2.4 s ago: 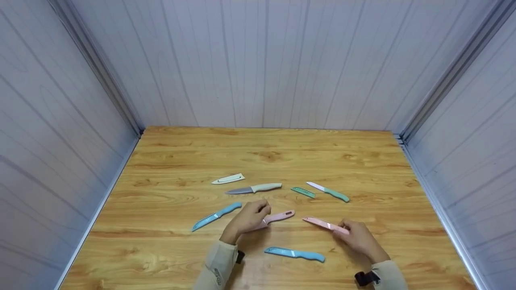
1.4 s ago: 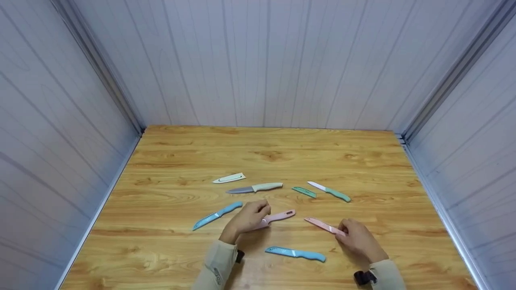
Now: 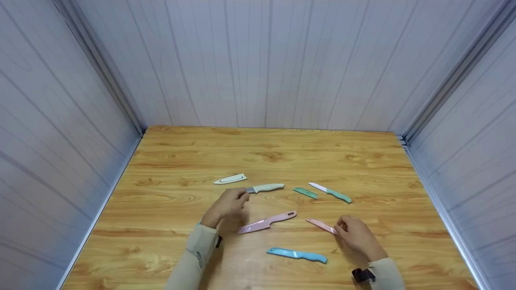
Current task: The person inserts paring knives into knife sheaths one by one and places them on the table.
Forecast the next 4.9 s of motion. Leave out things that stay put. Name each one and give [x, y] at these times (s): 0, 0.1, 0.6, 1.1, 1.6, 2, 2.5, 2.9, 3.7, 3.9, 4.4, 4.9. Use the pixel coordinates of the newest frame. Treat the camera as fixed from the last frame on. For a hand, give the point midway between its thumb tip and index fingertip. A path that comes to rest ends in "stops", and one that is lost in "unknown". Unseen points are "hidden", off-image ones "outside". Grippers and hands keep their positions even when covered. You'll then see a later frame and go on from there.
cream knife sheath: [231, 179] [231, 179] [231, 179] [231, 179] [230, 179] [230, 179] [230, 179] [229, 178] [225, 185] stops
left hand: [245, 196] [244, 195] [231, 185] [224, 186] [223, 176] [223, 179] [222, 179] [222, 181] [220, 185] [218, 188] [218, 191] [214, 190]
right hand: [333, 226] [333, 225] [328, 224] [324, 223] [315, 221] [302, 215] [290, 209] [284, 205] [278, 191] [275, 188] [268, 185] [265, 186]

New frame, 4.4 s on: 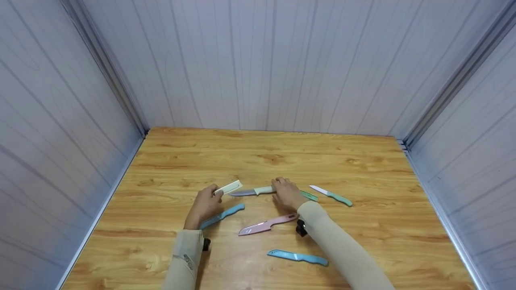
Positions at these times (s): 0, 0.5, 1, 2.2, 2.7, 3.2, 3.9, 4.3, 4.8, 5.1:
cream knife sheath: [227, 188] [224, 187] [225, 186] [245, 186] [251, 188] [259, 187] [265, 188] [266, 189] [269, 190] [271, 191]
cream-handled paring knife: [257, 191] [257, 191] [258, 191] [293, 182] [299, 189] stops
left hand: [220, 192] [216, 191] [216, 191] [236, 187] [242, 188] [249, 187] [256, 187] [258, 188] stops
right hand: [269, 187] [266, 188] [268, 189] [299, 185] [305, 191] stops

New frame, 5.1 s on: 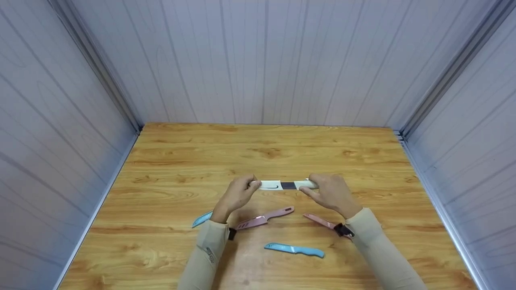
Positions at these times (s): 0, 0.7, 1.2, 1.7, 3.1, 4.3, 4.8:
cream knife sheath: [266, 185] [268, 186] [270, 187] [271, 187] [268, 188] [229, 181] [225, 183]
cream-handled paring knife: [298, 184] [295, 185] [294, 185] [294, 186] [287, 185] [245, 177] [242, 179]
left hand: [257, 184] [259, 184] [260, 185] [262, 185] [258, 184] [218, 180] [215, 182]
right hand: [303, 187] [301, 188] [300, 188] [300, 189] [296, 187] [315, 194] [316, 197]

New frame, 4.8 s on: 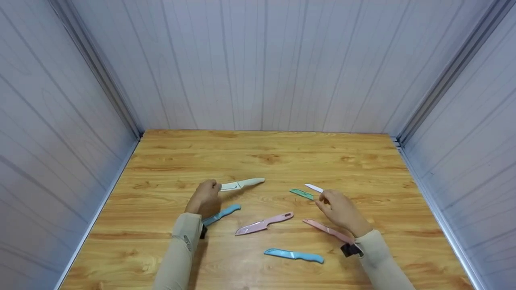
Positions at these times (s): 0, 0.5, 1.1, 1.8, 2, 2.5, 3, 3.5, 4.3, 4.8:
left hand: [214, 187] [213, 192] [212, 195] [210, 195] [210, 194] [230, 185] [270, 182] [289, 185] [294, 190] [290, 190]
right hand: [315, 202] [314, 206] [315, 208] [317, 212] [319, 212] [321, 212] [324, 214] [323, 215] [323, 215] [328, 211]

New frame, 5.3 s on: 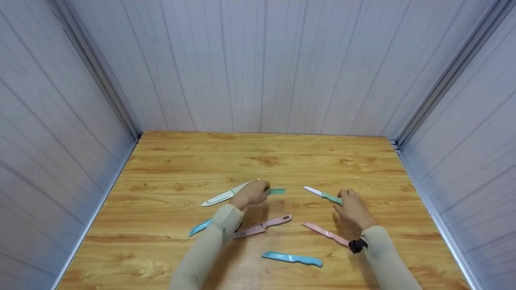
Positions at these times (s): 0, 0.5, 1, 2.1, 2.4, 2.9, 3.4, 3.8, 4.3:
green knife sheath: [273, 192] [262, 205] [261, 207] [267, 200] [272, 202] [275, 203] [276, 206] [279, 207] [282, 209]
green-handled paring knife: [324, 195] [324, 195] [328, 195] [320, 203] [314, 206] [312, 209] [309, 209] [307, 210] [305, 212]
left hand: [267, 191] [254, 204] [254, 207] [259, 200] [264, 201] [268, 202] [270, 203] [272, 205] [275, 207]
right hand: [333, 199] [329, 194] [332, 198] [319, 204] [312, 207] [310, 208] [307, 210] [304, 211] [303, 213]

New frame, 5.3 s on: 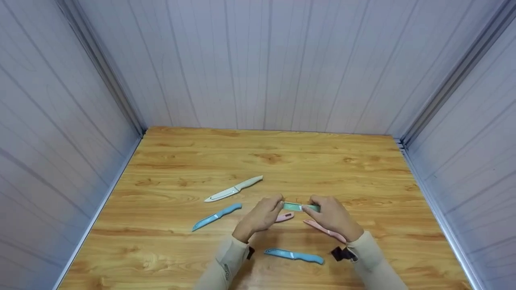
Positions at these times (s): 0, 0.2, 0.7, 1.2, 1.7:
green knife sheath: [289, 206] [290, 206] [289, 207] [310, 193] hidden
green-handled paring knife: [305, 208] [304, 208] [303, 209] [325, 198] hidden
left hand: [281, 204] [282, 203] [278, 204] [251, 204] unknown
right hand: [303, 208] [302, 208] [303, 209] [325, 200] unknown

